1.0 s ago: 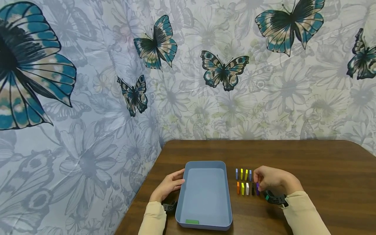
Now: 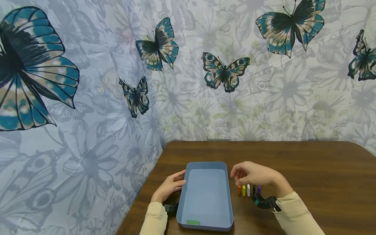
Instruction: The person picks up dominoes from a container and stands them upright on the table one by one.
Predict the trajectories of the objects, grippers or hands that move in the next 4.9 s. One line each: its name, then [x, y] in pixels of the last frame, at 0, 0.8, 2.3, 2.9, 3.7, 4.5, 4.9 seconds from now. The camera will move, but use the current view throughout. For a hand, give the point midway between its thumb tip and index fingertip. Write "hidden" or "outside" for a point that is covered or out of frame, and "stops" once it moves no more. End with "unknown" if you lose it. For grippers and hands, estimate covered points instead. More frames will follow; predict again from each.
right hand: [234, 183] [206, 201] [194, 221] [194, 223] stops

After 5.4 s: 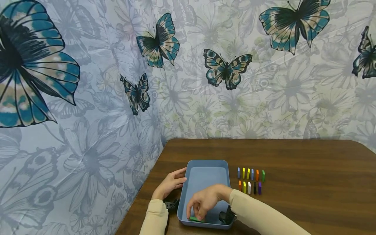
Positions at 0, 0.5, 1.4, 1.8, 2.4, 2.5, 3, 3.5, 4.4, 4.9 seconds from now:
green domino: [196, 219] [196, 211] [216, 191] [233, 185] [260, 175] [263, 175] [267, 183] [267, 189] stops
right hand: [193, 222] [193, 212] [214, 192] [232, 185] [261, 177] [264, 178] [270, 186] [270, 190] stops

